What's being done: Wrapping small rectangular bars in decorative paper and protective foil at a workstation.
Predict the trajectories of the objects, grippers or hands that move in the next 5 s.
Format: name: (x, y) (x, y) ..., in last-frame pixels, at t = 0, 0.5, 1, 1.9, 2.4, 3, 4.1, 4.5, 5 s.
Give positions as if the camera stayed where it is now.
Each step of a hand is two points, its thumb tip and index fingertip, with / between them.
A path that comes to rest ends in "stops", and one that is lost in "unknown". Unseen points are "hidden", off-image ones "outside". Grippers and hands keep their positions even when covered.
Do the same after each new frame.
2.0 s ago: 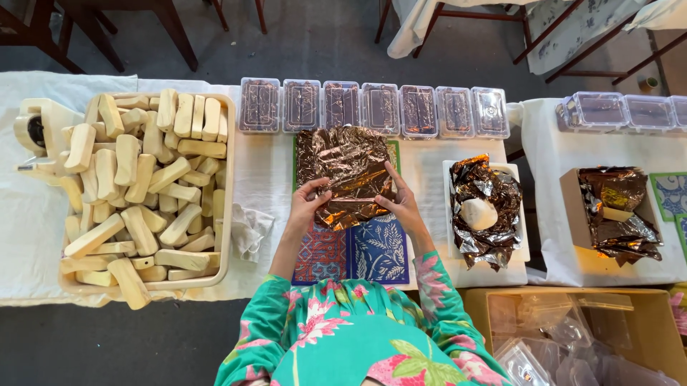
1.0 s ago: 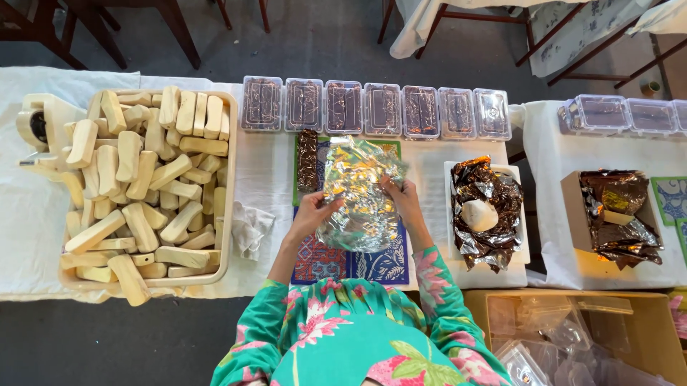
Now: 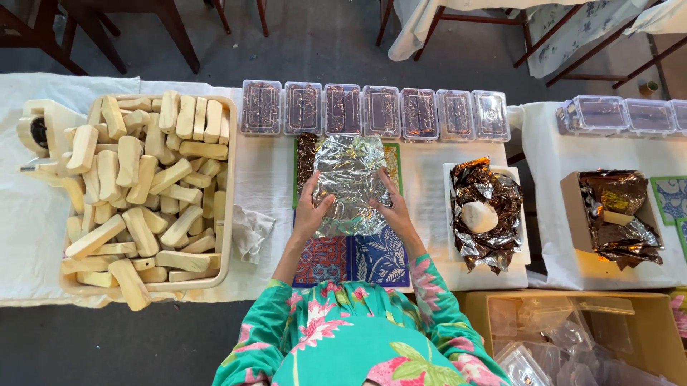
copper and silver foil sheet: (350, 186) (353, 184) (323, 183) (344, 196) (352, 195) (355, 187) (348, 189) stops
pale rectangular bar: hidden hidden hidden (400, 191) (366, 196) (355, 213) stops
left hand: (333, 195)/(319, 170) (341, 209)/(340, 187) (318, 198)/(312, 178) (340, 225)/(335, 198) (346, 239)/(341, 209) (348, 223)/(355, 203) (342, 235)/(333, 201) (340, 233)/(336, 212) (345, 240)/(342, 233)
right hand: (368, 202)/(379, 169) (369, 200)/(385, 165) (350, 231)/(357, 200) (396, 204)/(410, 184) (364, 210)/(373, 186) (356, 226)/(356, 200) (364, 233)/(359, 211) (363, 232)/(360, 210) (361, 228)/(360, 207)

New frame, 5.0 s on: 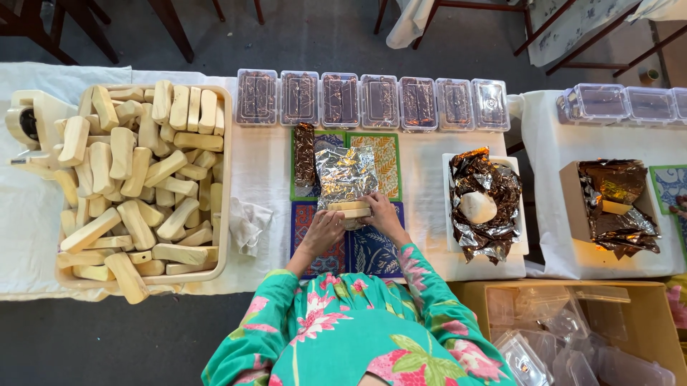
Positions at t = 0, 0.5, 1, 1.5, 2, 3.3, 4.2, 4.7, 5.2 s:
left hand: (343, 232)/(340, 225) (343, 221)/(341, 215) (326, 219)/(340, 204) (329, 214)/(339, 201) (336, 207)/(338, 199) (351, 217)/(351, 201) (349, 216)/(350, 199) (329, 194)/(320, 188) (324, 192)/(309, 180)
right hand: (360, 221)/(358, 199) (358, 223)/(354, 201) (363, 221)/(355, 202) (361, 218)/(356, 204) (362, 204)/(363, 200) (363, 200)/(364, 201) (355, 222)/(351, 197) stops

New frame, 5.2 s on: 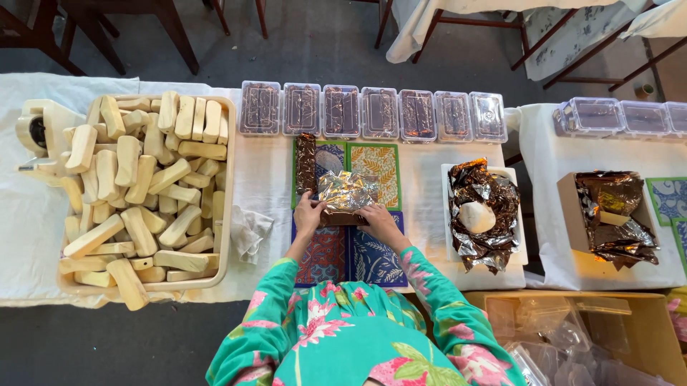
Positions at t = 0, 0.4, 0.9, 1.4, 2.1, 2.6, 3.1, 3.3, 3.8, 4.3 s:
copper and silver foil sheet: (348, 196) (349, 200) (351, 204) (351, 208) (345, 215) (352, 216) (353, 222) (354, 224) (353, 218) (347, 216)
left hand: (325, 201)/(310, 189) (343, 213)/(330, 200) (343, 212)/(330, 209) (343, 213)/(336, 208) (311, 207)/(307, 194) (334, 215)/(337, 209) (326, 219)/(338, 211) (330, 235)/(342, 212) (322, 223)/(337, 211) (328, 213)/(330, 206)
right hand: (358, 230)/(355, 213) (358, 230)/(354, 211) (358, 230)/(356, 211) (359, 215)/(378, 179) (361, 215)/(367, 211) (364, 216)/(364, 209) (373, 220)/(367, 214) (372, 220)/(366, 213) (365, 221)/(362, 207) (368, 214)/(363, 206)

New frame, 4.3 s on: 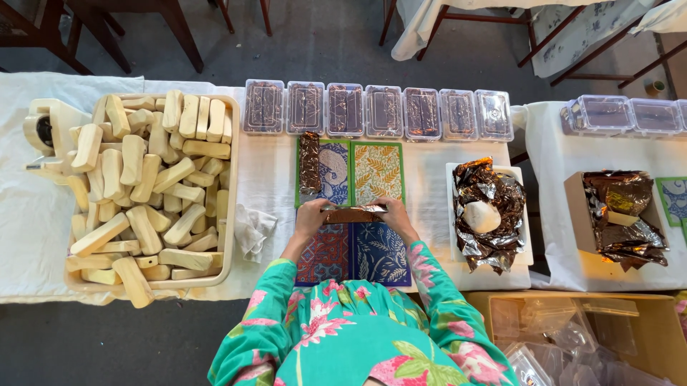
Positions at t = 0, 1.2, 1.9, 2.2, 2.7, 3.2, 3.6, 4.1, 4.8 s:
left hand: (333, 210)/(334, 203) (354, 233)/(356, 208) (346, 217)/(358, 203) (350, 212)/(359, 205) (351, 206)/(358, 201) (352, 223)/(356, 202) (344, 215)/(355, 200) stops

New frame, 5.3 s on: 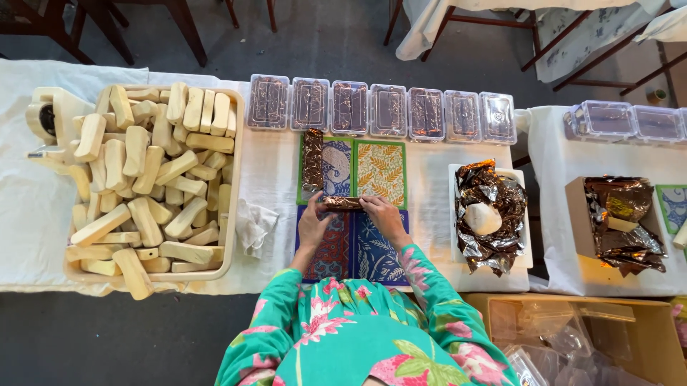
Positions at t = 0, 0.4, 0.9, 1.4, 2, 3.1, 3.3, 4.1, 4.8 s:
copper and silver foil sheet: (347, 203) (345, 203) (347, 201) (358, 212) (367, 211) (359, 212) (357, 212) (346, 167) (335, 154)
left hand: (336, 215)/(321, 191) (329, 214)/(317, 185) (342, 202)/(332, 181) (356, 209)/(355, 205) (355, 205)/(353, 204) (355, 211)/(350, 206) (350, 223)/(351, 205) (343, 186)/(332, 168) (340, 182)/(320, 155)
right hand: (364, 208)/(360, 199) (364, 208)/(360, 199) (365, 208)/(361, 199) (365, 212)/(362, 205) (386, 195)/(388, 192) (361, 211)/(360, 203) (361, 211)/(360, 203) (348, 173)/(360, 166) (338, 161)/(348, 152)

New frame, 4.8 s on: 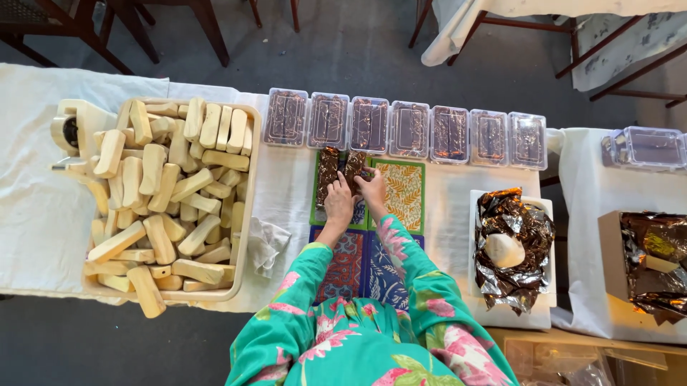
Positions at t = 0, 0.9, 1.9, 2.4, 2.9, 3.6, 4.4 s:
copper and silver foil sheet: (354, 172) (344, 185) (345, 197) stops
clear plastic container: hidden hidden hidden hidden hidden (470, 237) (363, 247)
left hand: (357, 198)/(337, 171) (326, 185)/(320, 174) (343, 246)/(340, 235) (343, 252)/(342, 241) (340, 253)/(339, 244) (348, 248)/(344, 233) (352, 269)/(358, 247)
right hand: (354, 176)/(364, 167) (347, 177)/(356, 169) (577, 344)/(614, 376) unknown

